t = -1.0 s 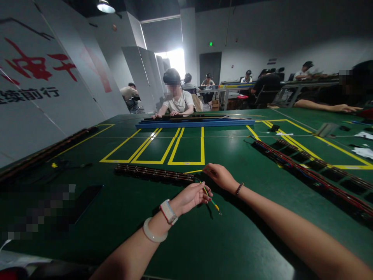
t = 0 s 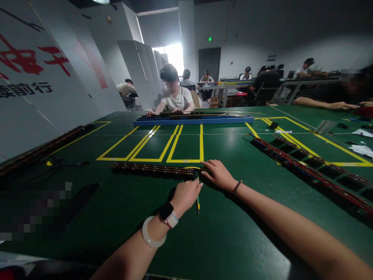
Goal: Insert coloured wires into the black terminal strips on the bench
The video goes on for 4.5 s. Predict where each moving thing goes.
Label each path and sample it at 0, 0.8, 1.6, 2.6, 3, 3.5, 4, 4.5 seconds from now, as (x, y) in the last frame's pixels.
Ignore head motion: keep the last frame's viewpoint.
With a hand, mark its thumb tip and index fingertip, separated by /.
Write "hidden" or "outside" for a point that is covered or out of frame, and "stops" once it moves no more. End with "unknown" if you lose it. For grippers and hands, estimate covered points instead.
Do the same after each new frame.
left hand: (203, 185)/(199, 189) (200, 175)/(203, 182) (201, 178)/(204, 186) (202, 184)/(198, 190) (212, 189)/(208, 201) (205, 181)/(208, 186) (201, 177)/(208, 180) (202, 178)/(206, 184)
right hand: (202, 173)/(201, 165) (200, 180)/(203, 183) (206, 168)/(206, 169) (205, 172)/(203, 170) (200, 183)/(197, 167) (202, 175)/(202, 176) (201, 182)/(202, 181) (206, 175)/(201, 173)

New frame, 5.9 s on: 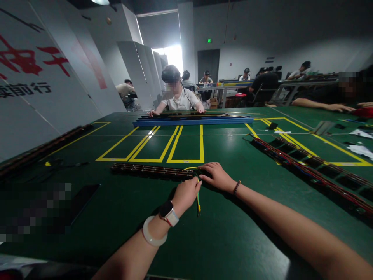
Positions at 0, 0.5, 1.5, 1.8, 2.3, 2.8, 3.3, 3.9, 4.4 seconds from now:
short black terminal strip with yellow-green wires: (154, 171) (155, 171) (153, 173) (153, 173) (155, 172) (156, 172) (157, 173) (160, 171) (171, 157)
left hand: (203, 183)/(200, 187) (204, 180)/(200, 189) (201, 177)/(204, 184) (200, 177)/(204, 184) (206, 182)/(208, 188) (203, 181)/(203, 190) (206, 186)/(202, 191) (216, 204)/(211, 206) (216, 206)/(211, 208)
right hand: (200, 177)/(198, 169) (200, 181)/(199, 170) (200, 182)/(204, 183) (201, 186)/(206, 186) (208, 173)/(202, 170) (209, 175)/(202, 170) (209, 173)/(203, 170) (175, 181)/(180, 171) (184, 156)/(188, 153)

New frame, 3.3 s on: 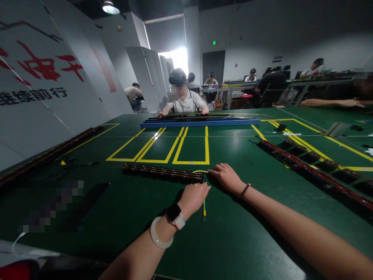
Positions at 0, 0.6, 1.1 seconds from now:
short black terminal strip with yellow-green wires: (163, 173) (167, 172) (176, 158)
left hand: (212, 188)/(207, 193) (222, 206)/(217, 208) (223, 208)/(217, 210)
right hand: (214, 175)/(208, 171) (180, 182)/(186, 172) (190, 157)/(194, 154)

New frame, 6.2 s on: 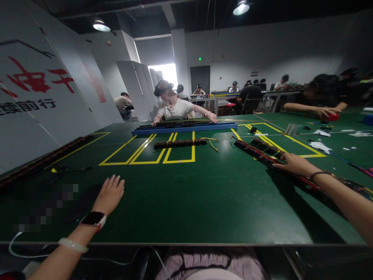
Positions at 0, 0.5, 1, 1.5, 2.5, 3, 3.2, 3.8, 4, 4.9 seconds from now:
long black terminal strip with red and blue wires: (286, 168) (280, 165) (276, 158) (271, 149) (170, 168) (163, 169) (169, 169) (172, 170) stops
left hand: (122, 190)/(123, 182) (129, 181)/(137, 175) (123, 175)/(129, 173) (135, 168)/(140, 168) (212, 201)/(215, 200) (208, 195)/(210, 194) (207, 194)/(209, 191) (206, 180)/(205, 186) (208, 179)/(207, 183) (212, 179)/(213, 181)
right hand: (273, 165)/(281, 162) (277, 167)/(288, 170) unknown

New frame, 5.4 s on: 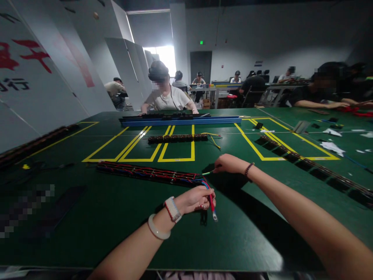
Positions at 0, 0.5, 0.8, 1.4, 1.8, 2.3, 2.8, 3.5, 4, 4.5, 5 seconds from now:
left hand: (215, 190)/(214, 197) (214, 187)/(215, 194) (209, 184)/(216, 192) (211, 189)/(213, 194) (211, 187)/(214, 193) (211, 187)/(210, 200) (212, 188)/(211, 197) (212, 188)/(211, 196) (212, 189)/(215, 194) (216, 191)/(216, 195) (218, 193)/(216, 199)
right hand: (213, 172)/(218, 172) (215, 177)/(211, 172) (220, 193)/(212, 185) (189, 172)/(197, 175) (211, 178)/(207, 173) (215, 178)/(210, 175) (210, 184)/(205, 170) (220, 173)/(218, 164) (220, 184)/(216, 177) (215, 194)/(216, 192) (216, 192)/(215, 193)

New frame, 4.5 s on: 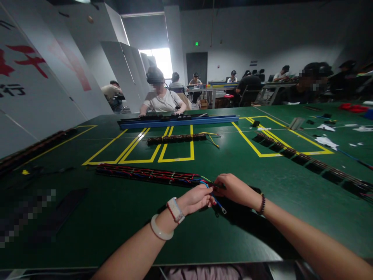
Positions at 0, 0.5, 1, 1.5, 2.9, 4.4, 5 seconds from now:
right hand: (215, 190)/(216, 189) (216, 189)/(215, 190) (218, 168)/(222, 171) (220, 177)/(217, 173) (193, 174)/(197, 176) (207, 174)/(202, 163) (225, 183)/(213, 172)

